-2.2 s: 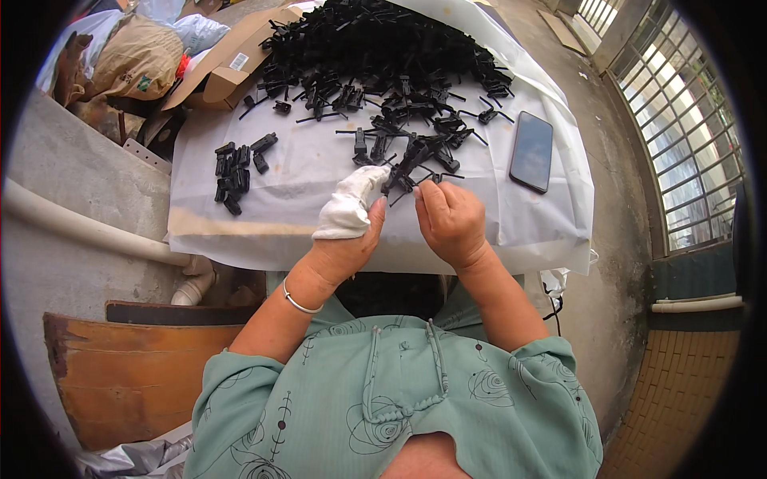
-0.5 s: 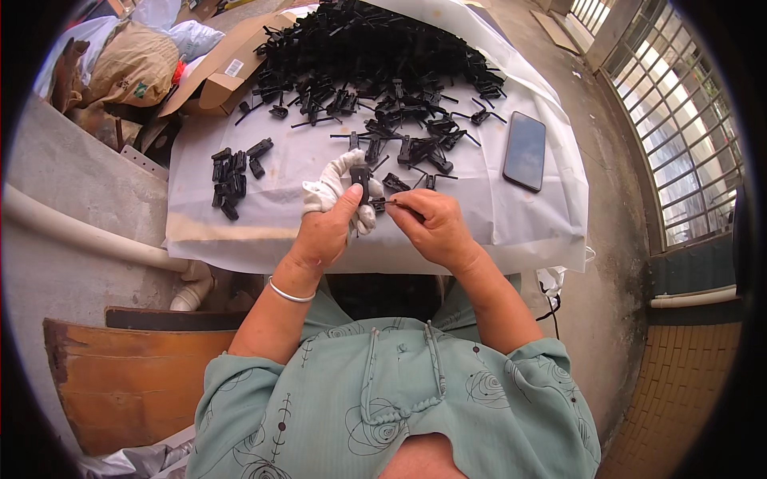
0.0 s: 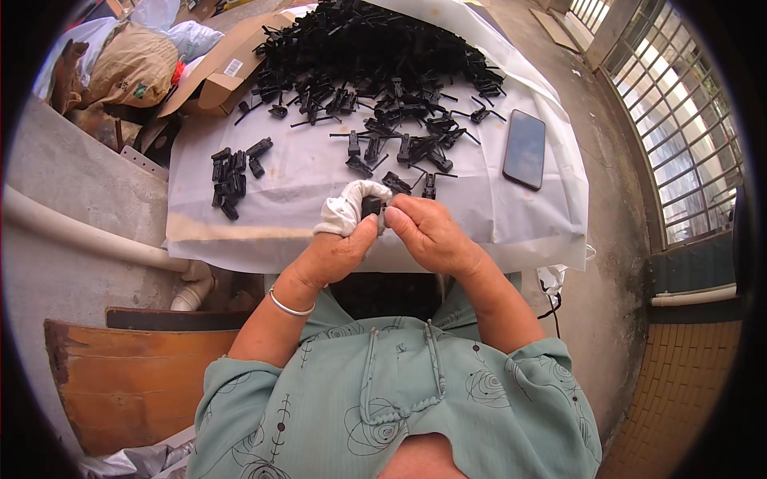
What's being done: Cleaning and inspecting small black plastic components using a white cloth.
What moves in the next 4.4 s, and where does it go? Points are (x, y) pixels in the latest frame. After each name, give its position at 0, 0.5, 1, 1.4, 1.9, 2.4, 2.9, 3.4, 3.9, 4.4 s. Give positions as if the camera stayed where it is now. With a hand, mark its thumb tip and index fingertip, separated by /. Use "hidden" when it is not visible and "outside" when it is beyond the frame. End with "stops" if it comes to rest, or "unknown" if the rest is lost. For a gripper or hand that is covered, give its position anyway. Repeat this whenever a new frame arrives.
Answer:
black plastic clip: (373, 207) (304, 185) (238, 185) (238, 185) (238, 185) (238, 185) (238, 185) (238, 185) (238, 185) hidden
black plastic clip: (373, 205) (368, 206) (378, 204) (379, 203) (374, 218) (370, 220) (355, 208) (373, 222) (366, 221) (240, 162)
left hand: (375, 223)/(386, 201) (311, 199)/(311, 167) (370, 214)/(379, 193) (377, 192)/(377, 185) (378, 226)/(379, 203) (374, 224)/(373, 201) (357, 209)/(359, 184) (379, 234)/(388, 212) (369, 232)/(376, 213) (354, 199)/(350, 176)
right hand: (385, 211)/(394, 221) (375, 213)/(386, 216) (388, 208)/(392, 198) (367, 236)/(367, 219) (383, 202)/(392, 205) (377, 216)/(378, 229) (387, 232)/(389, 225) (386, 226)/(394, 231) (375, 226)/(383, 234) (412, 195)/(412, 189)

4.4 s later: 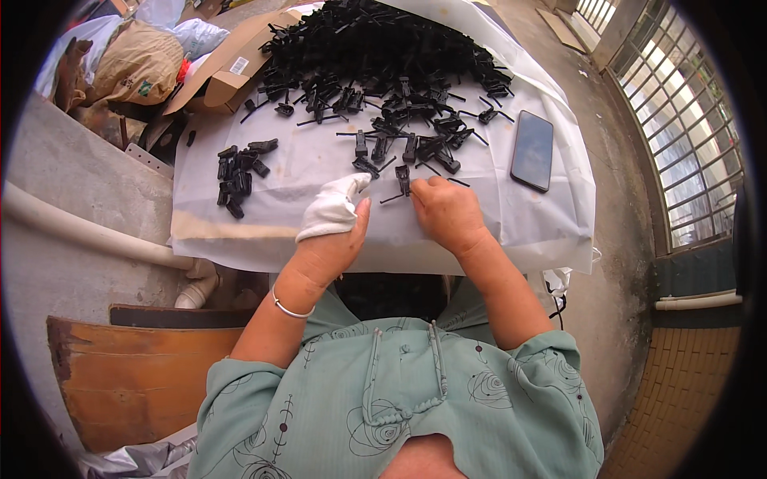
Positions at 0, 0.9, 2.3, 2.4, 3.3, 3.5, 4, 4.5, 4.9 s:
black plastic clip: (403, 180) (394, 211) (372, 209) (381, 220) (375, 229) (302, 183) (275, 157) stops
black plastic clip: (437, 188) (437, 188) (437, 188) (437, 188) (437, 188) (439, 192) (409, 240) (409, 246) (403, 231)
left hand: (361, 199)/(358, 176) (392, 223)/(398, 207) (378, 215)/(382, 191) (383, 225)/(392, 203) (378, 235)/(385, 216) (313, 195)/(309, 162) (406, 246)/(418, 219) (413, 239)/(414, 222) (397, 239)/(402, 221)
right hand: (419, 195)/(419, 190) (408, 207)/(413, 211) (404, 230)/(405, 223) (401, 227)/(405, 224) (385, 229)/(394, 243) (420, 202)/(441, 207) (412, 249)/(416, 232) (409, 217)/(418, 220) (404, 226)/(416, 231)

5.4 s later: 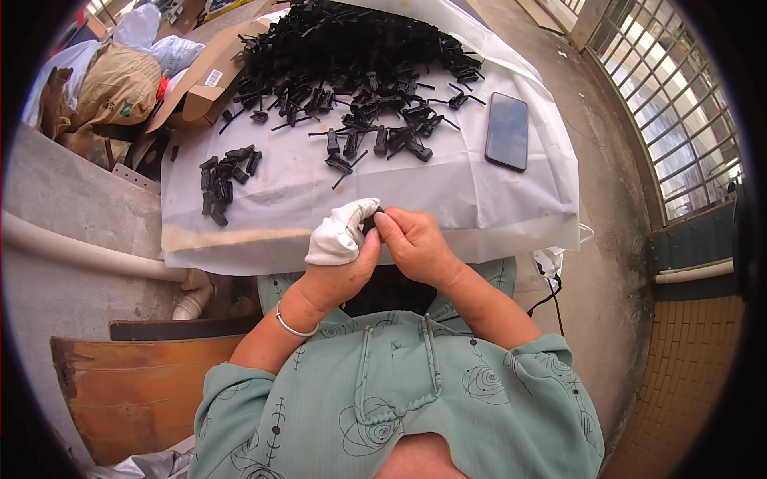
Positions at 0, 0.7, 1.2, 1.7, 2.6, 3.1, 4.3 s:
black plastic clip: (421, 150) (421, 150) (421, 150) (421, 150) (417, 151) (388, 244) (389, 264)
left hand: (374, 233)/(372, 207) (371, 238)/(382, 216) (363, 241)/(374, 223) (367, 243)/(378, 228) (275, 186)/(263, 153) (381, 223)/(394, 228) (388, 253)/(389, 242)
right hand: (376, 221)/(386, 237) (380, 229)/(385, 228) (366, 229)/(374, 233) (386, 231)/(388, 243) (420, 164)/(434, 155) (407, 244)/(405, 225) (491, 308)/(496, 309)

